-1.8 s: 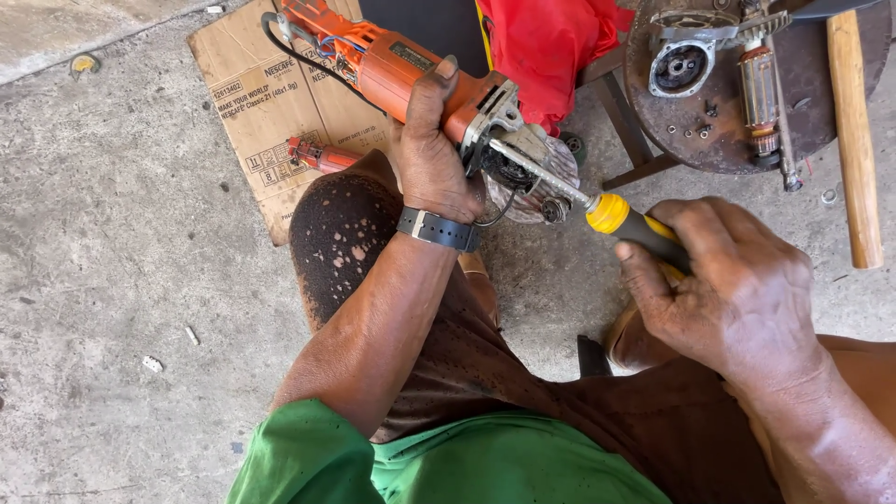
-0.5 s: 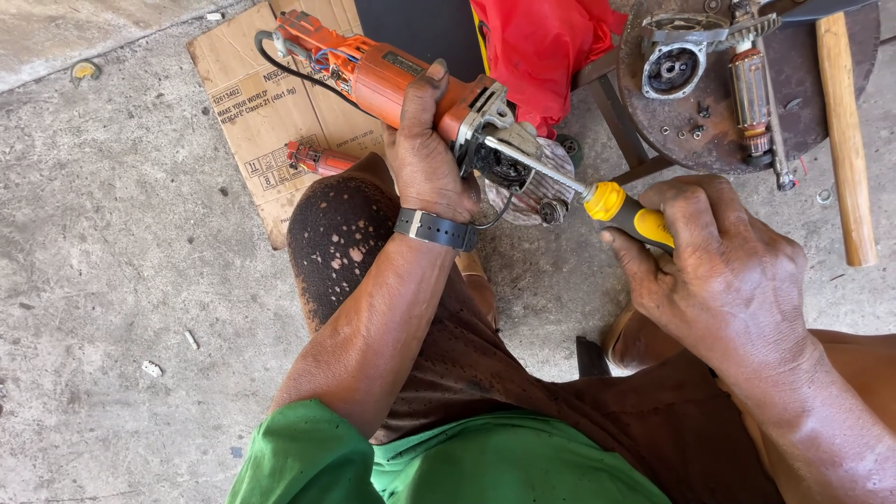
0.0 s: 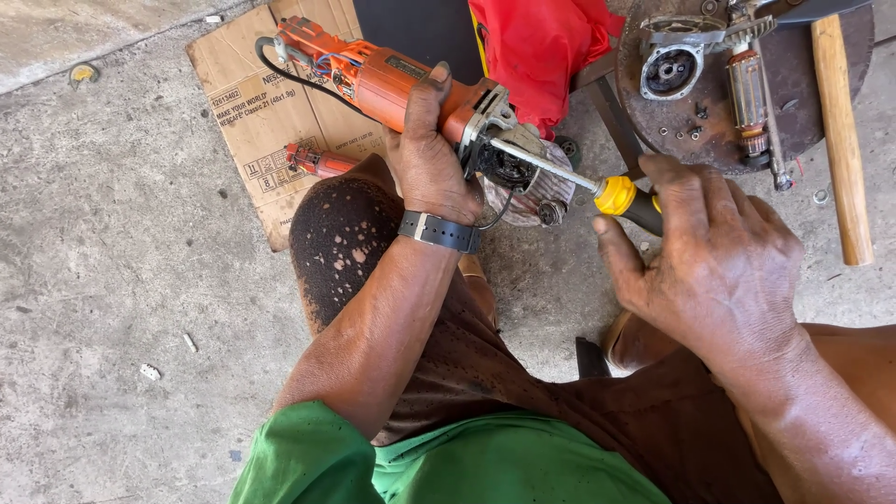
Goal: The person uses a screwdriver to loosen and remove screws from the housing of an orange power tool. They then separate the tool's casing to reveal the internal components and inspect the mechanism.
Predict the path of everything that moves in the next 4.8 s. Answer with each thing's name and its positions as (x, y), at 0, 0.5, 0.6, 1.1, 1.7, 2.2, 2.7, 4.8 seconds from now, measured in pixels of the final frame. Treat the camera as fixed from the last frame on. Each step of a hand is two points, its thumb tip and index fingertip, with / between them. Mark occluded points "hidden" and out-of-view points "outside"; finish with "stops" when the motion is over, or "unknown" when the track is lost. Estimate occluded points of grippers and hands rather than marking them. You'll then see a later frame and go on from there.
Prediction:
orange angle grinder: (403, 88) (398, 93) (397, 93) (429, 94) (435, 93) (433, 88) (433, 89) (508, 128)
yellow and black screwdriver: (617, 196) (626, 198) (641, 206) (518, 168) (515, 175) (528, 148) (513, 163) hidden
left hand: (436, 77)/(422, 86) (428, 78)/(408, 83) (428, 78)/(409, 80) (465, 80)/(442, 97) (471, 76)/(458, 99) (469, 78)/(462, 89) (466, 77)/(450, 90) (516, 154)/(537, 127)
right hand: (599, 212)/(652, 165) (618, 199)/(648, 173) (607, 214)/(662, 173) (539, 170)/(536, 138) (536, 174)/(539, 140) (509, 151)/(537, 127) (531, 175)/(536, 138) unknown

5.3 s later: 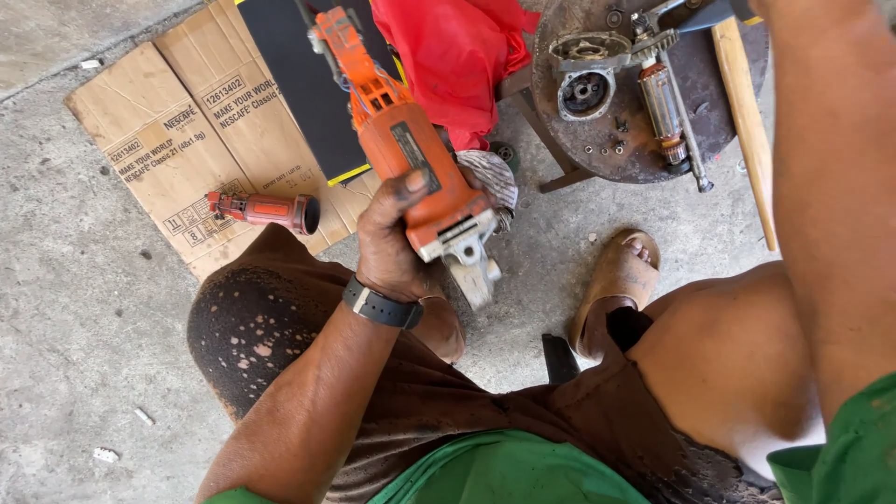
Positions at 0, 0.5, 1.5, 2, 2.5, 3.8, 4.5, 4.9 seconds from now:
orange angle grinder: (416, 165) (370, 155) (368, 150) (377, 159) (373, 160) (393, 158) (355, 154) (331, 155)
yellow and black screwdriver: hidden (698, 140) (502, 316) (496, 331) (499, 333) (502, 315) (500, 294) (499, 290)
left hand: (420, 186)/(462, 172) (335, 117)/(385, 118) (328, 132)/(414, 122) (339, 142)/(391, 125) (336, 147)/(389, 127) (368, 155)/(410, 134) (315, 159)/(329, 107) (292, 166)/(323, 112)

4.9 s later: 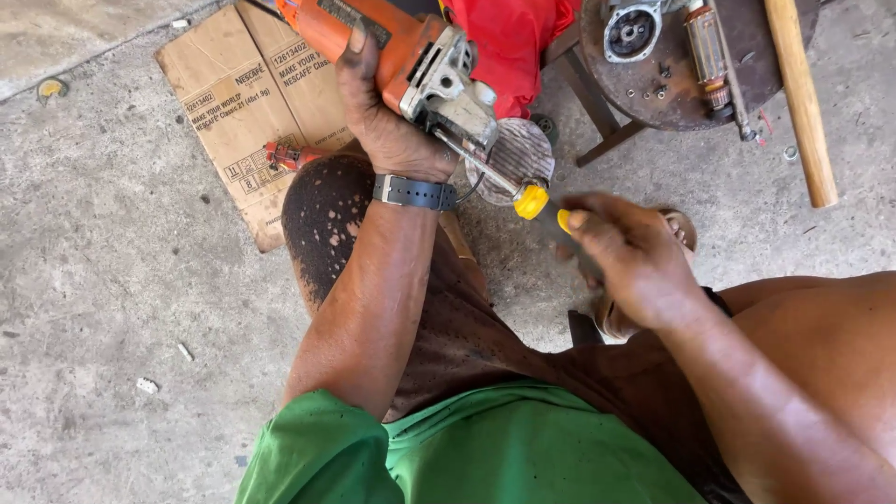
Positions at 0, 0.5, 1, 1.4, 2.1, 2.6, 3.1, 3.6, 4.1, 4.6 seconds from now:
orange angle grinder: (392, 46) (351, 28) (350, 25) (356, 33) (348, 29) (359, 27) (362, 26) (358, 29) (358, 31) (359, 37)
yellow and black screwdriver: (532, 202) (521, 186) (528, 181) (540, 168) (529, 178) (532, 183) (546, 165) (550, 157) (555, 151) (560, 149)
left hand: (358, 48)/(389, 6) (329, 36)/(379, 7) (329, 29)/(381, 9) (335, 32)/outside (322, 31)/(377, 3) (329, 28)/outside (340, 30)/outside (335, 29)/outside (333, 31)/outside (338, 32)/(379, 2)
right hand: (566, 228)/(565, 240) (555, 199)/(561, 226) (561, 196)/(568, 224) (564, 185)/(600, 185) (562, 203)/(559, 180) (573, 194)/(564, 214) (571, 189)/(601, 177) (574, 178)/(604, 162) (590, 174)/(609, 152) (571, 179)/(619, 140)

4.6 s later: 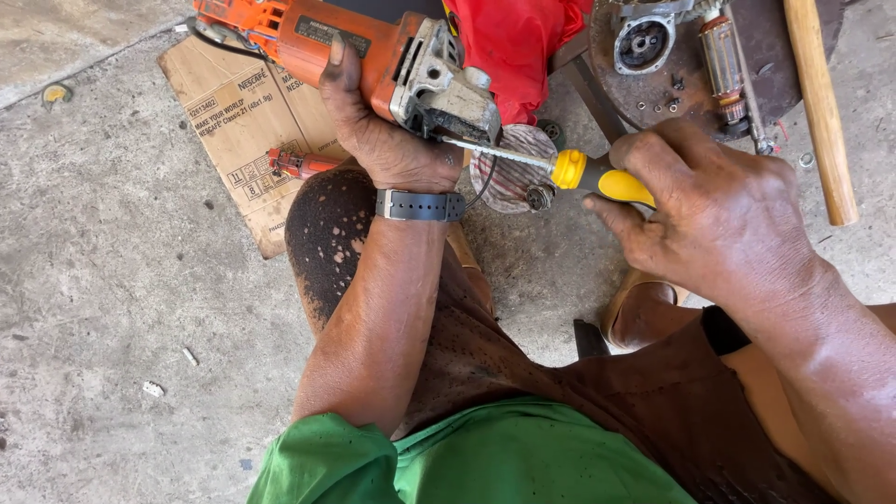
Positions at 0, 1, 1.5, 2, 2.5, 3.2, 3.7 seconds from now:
orange angle grinder: (361, 56) (377, 64) (427, 42) (442, 40) (436, 40) stops
yellow and black screwdriver: (570, 169) (584, 164) (595, 123) (607, 120) stops
left hand: (339, 53)/(382, 19) (349, 53)/(374, 15) (397, 45)/outside (415, 32)/outside (409, 35)/outside (408, 35)/outside (408, 34)/outside
right hand: (581, 200)/(632, 162) (551, 173)/(586, 196) (521, 111)/(534, 100) (531, 110)/(546, 88) (523, 111)/(535, 93) (521, 113)/(538, 94) (531, 105)/(542, 104)

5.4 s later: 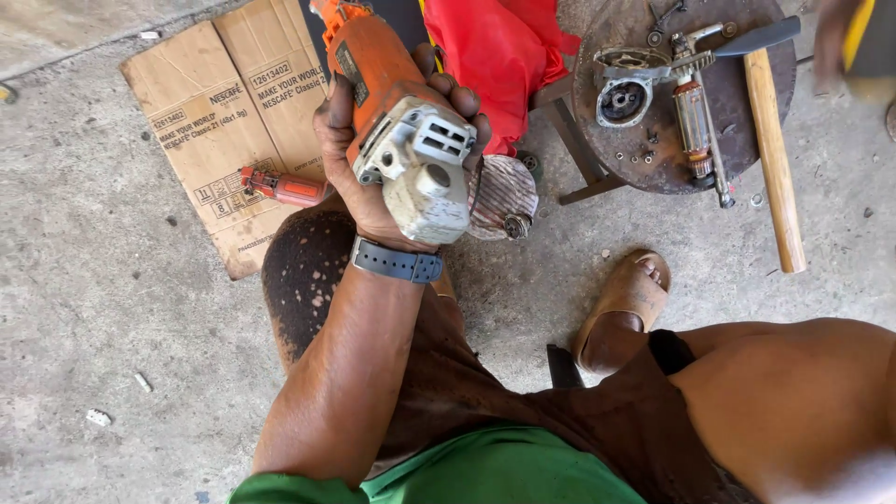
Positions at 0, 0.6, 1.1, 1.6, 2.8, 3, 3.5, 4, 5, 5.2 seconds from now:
orange angle grinder: (385, 95) (387, 103) (393, 101) (395, 99) (405, 123) (422, 128) (414, 119) (360, 108) (348, 97) (353, 98)
yellow and black screwdriver: hidden (556, 259) (561, 255) (566, 260) (583, 281) (585, 271) (588, 228) (577, 202) (561, 208) (574, 192)
left hand: (337, 96)/(426, 62) (340, 110)/(426, 66) (346, 104)/(424, 61) (353, 106)/(431, 58) (368, 142)/(435, 68) (392, 147)/(451, 91) (392, 123)/(435, 76) (342, 116)/(393, 70) (326, 114)/(378, 63) (330, 117)/(382, 64)

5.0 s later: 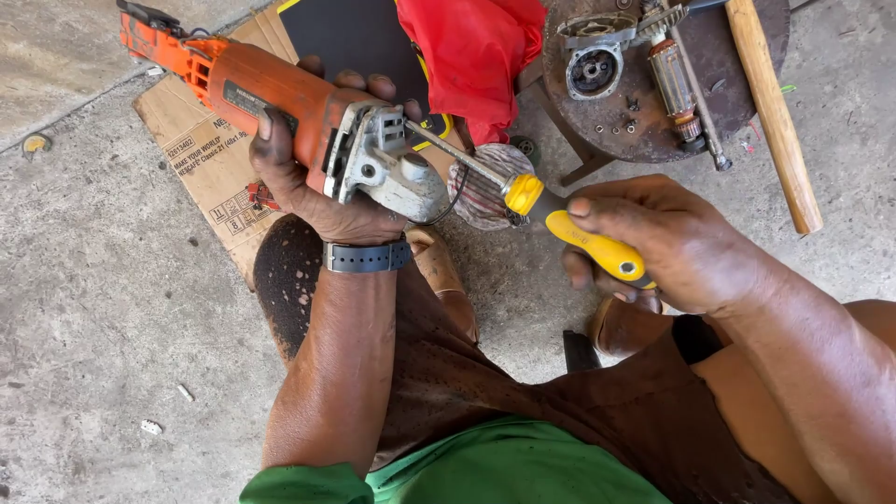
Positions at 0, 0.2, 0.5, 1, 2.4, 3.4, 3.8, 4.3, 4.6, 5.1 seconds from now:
orange angle grinder: (291, 109) (299, 110) (301, 108) (300, 111) (302, 108) (298, 110) (304, 109) (309, 110) (319, 112) (404, 114)
yellow and black screwdriver: (524, 195) (536, 178) (542, 177) (546, 172) (550, 166) (531, 190) (545, 176) (554, 176) (606, 166) (556, 90)
left hand: (270, 128)/(319, 73) (277, 131)/(324, 73) (279, 131)/(329, 74) (280, 129)/(330, 76) (279, 125)/(331, 74) (273, 123)/(335, 77) (279, 125)/(340, 81) (285, 123)/(348, 81) (293, 120)/(358, 87) (376, 109)/(455, 99)
right hand: (576, 203)/(559, 239) (565, 213)/(583, 173) (574, 200)/(606, 193) (573, 202)/(607, 168) (578, 187)/(603, 171) (562, 213)/(547, 195) (564, 200)/(597, 175) (550, 209)/(597, 171) (576, 205)/(604, 181) (506, 125)/(507, 137)

